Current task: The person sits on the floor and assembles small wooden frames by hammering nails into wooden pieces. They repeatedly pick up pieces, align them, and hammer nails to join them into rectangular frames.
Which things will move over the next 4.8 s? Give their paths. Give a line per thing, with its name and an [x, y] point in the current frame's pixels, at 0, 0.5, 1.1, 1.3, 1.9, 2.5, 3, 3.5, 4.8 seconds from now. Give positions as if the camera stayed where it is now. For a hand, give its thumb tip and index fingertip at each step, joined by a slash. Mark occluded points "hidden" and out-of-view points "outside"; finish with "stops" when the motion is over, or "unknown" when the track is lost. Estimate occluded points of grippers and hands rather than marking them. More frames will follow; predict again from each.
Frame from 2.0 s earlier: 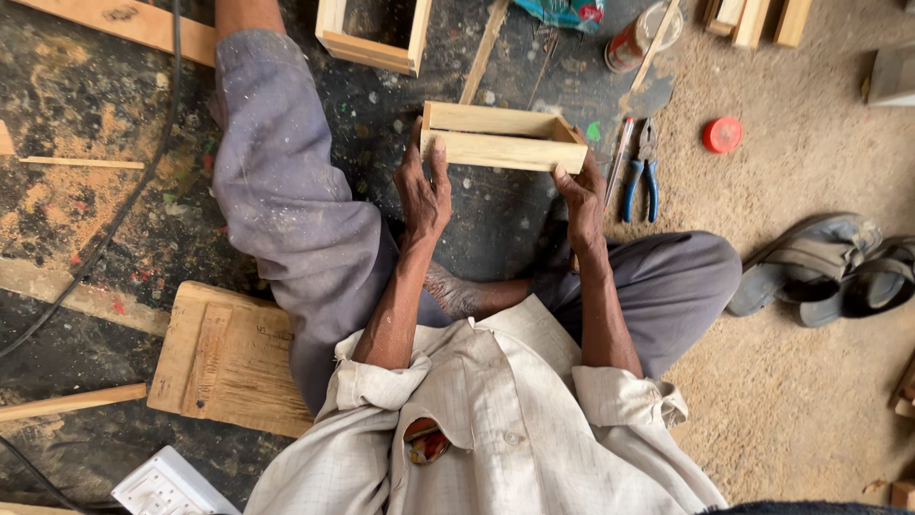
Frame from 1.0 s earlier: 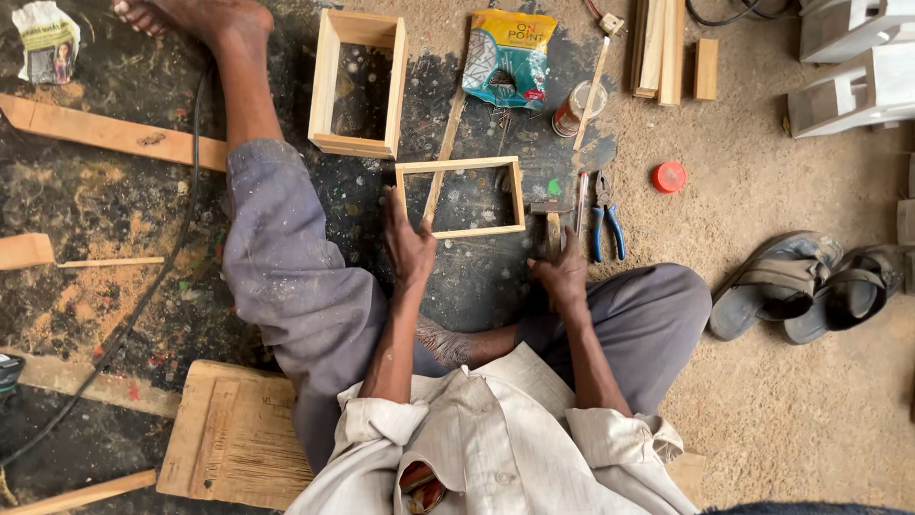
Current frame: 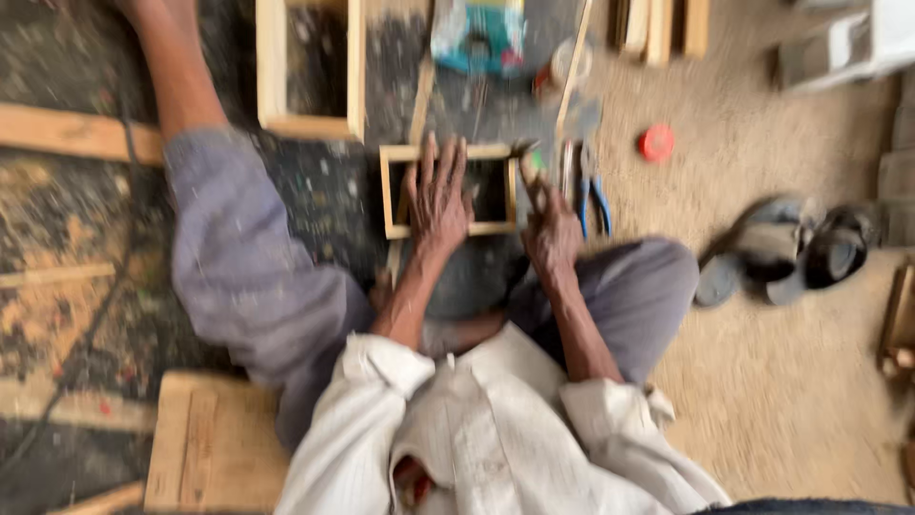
small shallow wooden frame: [449, 190] [464, 209] [464, 228] [486, 228] [492, 182] [479, 179] stops
hammer with wooden handle: [533, 183] [583, 213] [553, 228] stops
red and white pen: [566, 175] [566, 175] hidden hidden hidden [632, 191] hidden hidden [614, 186]
left hand: [470, 192]/[461, 146] [506, 201]/[490, 158] [445, 220]/[462, 210] [454, 208]/[471, 190] [418, 196]/[417, 163] [410, 171]/[404, 143] [431, 119]/[451, 112] [461, 114]/[460, 113] [447, 100]/[461, 95]
right hand: [541, 213]/[542, 183] [576, 226]/[604, 191] [506, 255]/[519, 212] [520, 219]/[518, 188] [518, 224]/[545, 177] [626, 205]/[646, 180] [606, 185]/[621, 179] [603, 175]/[618, 168] [645, 163]/[660, 157]

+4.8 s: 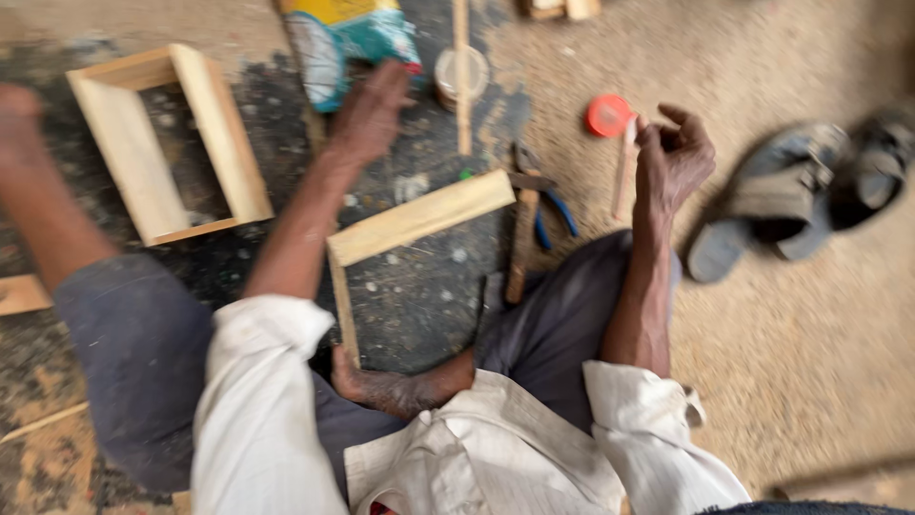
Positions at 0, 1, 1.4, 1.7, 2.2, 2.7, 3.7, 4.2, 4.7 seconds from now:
small shallow wooden frame: [422, 217] [410, 203] [410, 200] [431, 171] [412, 222] [407, 220] [414, 198] [392, 224] [394, 220]
hammer with wooden handle: [523, 233] [502, 222] [489, 232] [486, 264] [486, 264] [486, 264] [486, 264] [502, 232] [511, 219]
left hand: [390, 94]/[405, 83] [334, 197]/[331, 192] [338, 200]/[340, 196] [324, 213]/[325, 210] [324, 227]/[326, 228] [318, 222]/[321, 220] [320, 228]/[318, 221] [336, 244]/[331, 239] [341, 241]/[338, 234]
right hand: [644, 117]/[663, 104] [498, 235]/[513, 185] [511, 218]/[533, 180] [534, 130]/[493, 150] [475, 206]/[470, 157] [466, 200]/[462, 181] [475, 159]/[472, 133] [513, 188]/[533, 145] [509, 205]/[537, 153]

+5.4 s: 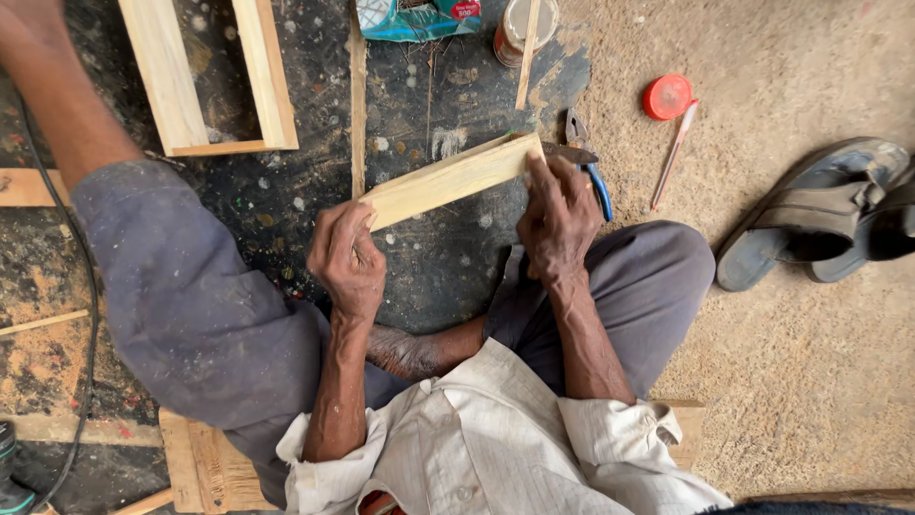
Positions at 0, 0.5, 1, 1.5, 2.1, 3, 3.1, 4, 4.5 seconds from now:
small shallow wooden frame: [450, 182] [446, 190] [429, 192] [440, 178] [470, 174] [449, 133] [446, 133] [429, 137] [435, 135]
hammer with wooden handle: [556, 193] [556, 193] [556, 193] [556, 193] [556, 193] [556, 193] [556, 193] [631, 143] [589, 158]
left hand: [363, 213]/[365, 201] [358, 229]/[362, 222] [326, 207]/[324, 196] [337, 191]/[331, 180] [378, 199]/[375, 188] [356, 137]/[357, 116] [354, 135]/[356, 114] [513, 104]/[514, 72] [518, 109]/[513, 67]
right hand: [535, 178]/[534, 153] [516, 196]/[544, 155] [515, 208]/[523, 187] [545, 191]/[535, 164] [551, 179]/[564, 149] [515, 146]/[534, 112] [511, 156]/[540, 114] [584, 180]/[653, 142] [583, 202]/[613, 158]

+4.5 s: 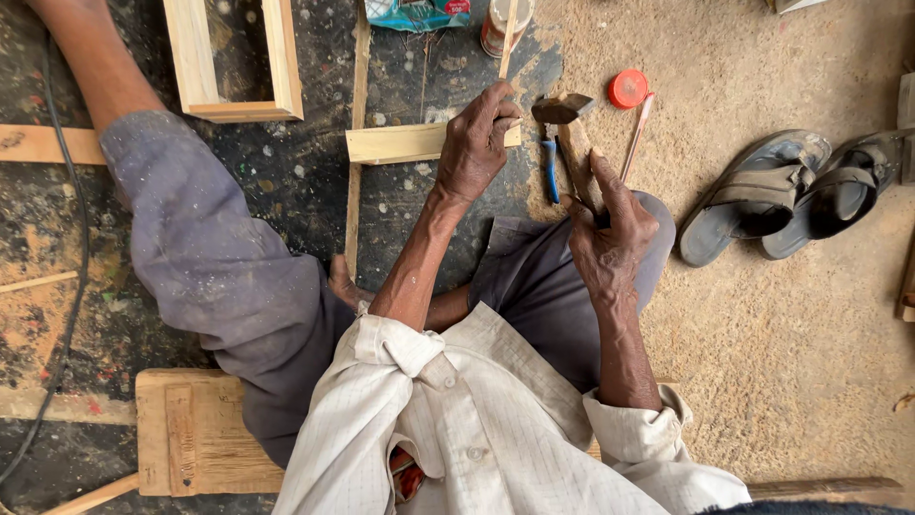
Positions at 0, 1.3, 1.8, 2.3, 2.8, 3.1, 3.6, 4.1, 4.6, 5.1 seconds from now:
hammer with wooden handle: [578, 154] [581, 146] [557, 146] [570, 150] [578, 151] [577, 152] [576, 151] [563, 153] stops
left hand: [510, 122]/[508, 80] [510, 123]/[518, 93] [516, 152]/[510, 117] [523, 149]/[509, 119] [521, 150]/[512, 117] [520, 149]/[511, 113] [517, 149]/[514, 113] [521, 150]/[512, 92] [514, 149]/[509, 80] [517, 155]/[505, 75]
right hand: [572, 201]/[599, 156] [577, 193]/[600, 149] [572, 194]/[578, 152] [572, 191]/[580, 159] [576, 191]/[582, 157] [582, 194]/[584, 152] [579, 188]/[580, 155] stops

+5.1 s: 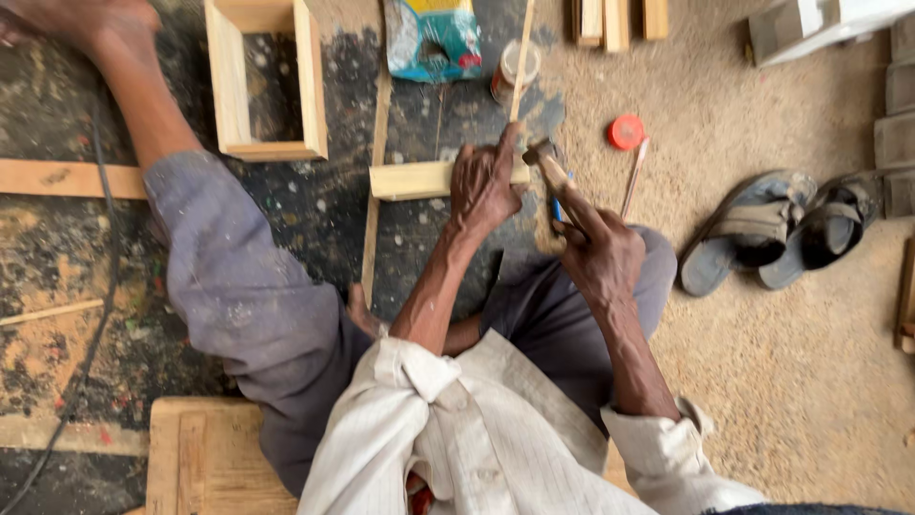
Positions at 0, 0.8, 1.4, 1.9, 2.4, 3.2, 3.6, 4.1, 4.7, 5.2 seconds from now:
small shallow wooden frame: [449, 177] [449, 177] [442, 173] [415, 166] [389, 199] stops
hammer with wooden handle: [558, 186] [570, 188] [496, 230] [494, 229] [494, 234] [499, 219] [488, 212] [501, 221] [498, 226] [492, 231]
left hand: [519, 191]/[507, 119] [518, 179]/[510, 121] [396, 181]/[397, 175] [382, 144]/[391, 143] [427, 182]/[442, 167] [443, 204]/[441, 167] [442, 205]/[438, 168] [456, 205]/[459, 166] [446, 199]/[466, 177] [417, 120]/[434, 103]
right hand: [574, 226]/[575, 189] [573, 222]/[586, 189] [483, 258]/[503, 219] [480, 255]/[502, 216] [482, 259]/[503, 222] [486, 248]/[508, 211] [478, 244]/[500, 205] [489, 244]/[507, 211] [489, 248]/[505, 217] [480, 254]/[500, 220]

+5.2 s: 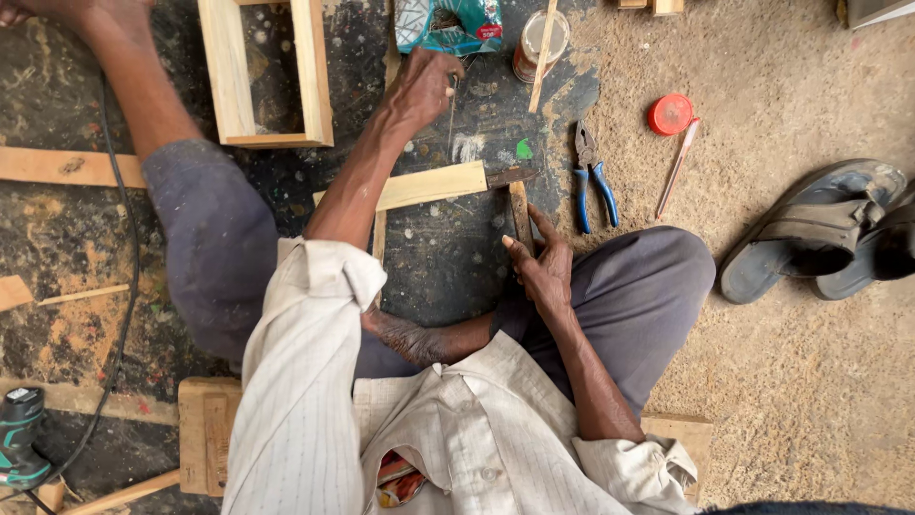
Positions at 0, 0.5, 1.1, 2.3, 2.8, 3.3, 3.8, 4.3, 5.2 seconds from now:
small shallow wooden frame: [400, 190] [400, 190] [400, 190] [400, 190] [379, 189] [384, 189] [383, 192] stops
hammer with wooden handle: [520, 216] [515, 219] [511, 218] [510, 182] [532, 182] [551, 188] [533, 173] [520, 175] [543, 171]
left hand: [443, 86]/[461, 66] [450, 86]/[459, 74] [443, 89]/[456, 76] [457, 35]/[465, 25] [450, 119]/[455, 102] [470, 129]/[462, 97] [475, 142]/[465, 107] [477, 147]/[464, 110] [485, 163]/[478, 140]
right hand: [505, 241]/[530, 203] [498, 246]/[524, 206] [494, 245]/[518, 205] [496, 205]/[518, 170] [514, 215]/[545, 172] [532, 223]/[579, 177] [524, 216]/[557, 162] [523, 224]/[535, 179] [543, 222]/[561, 175]

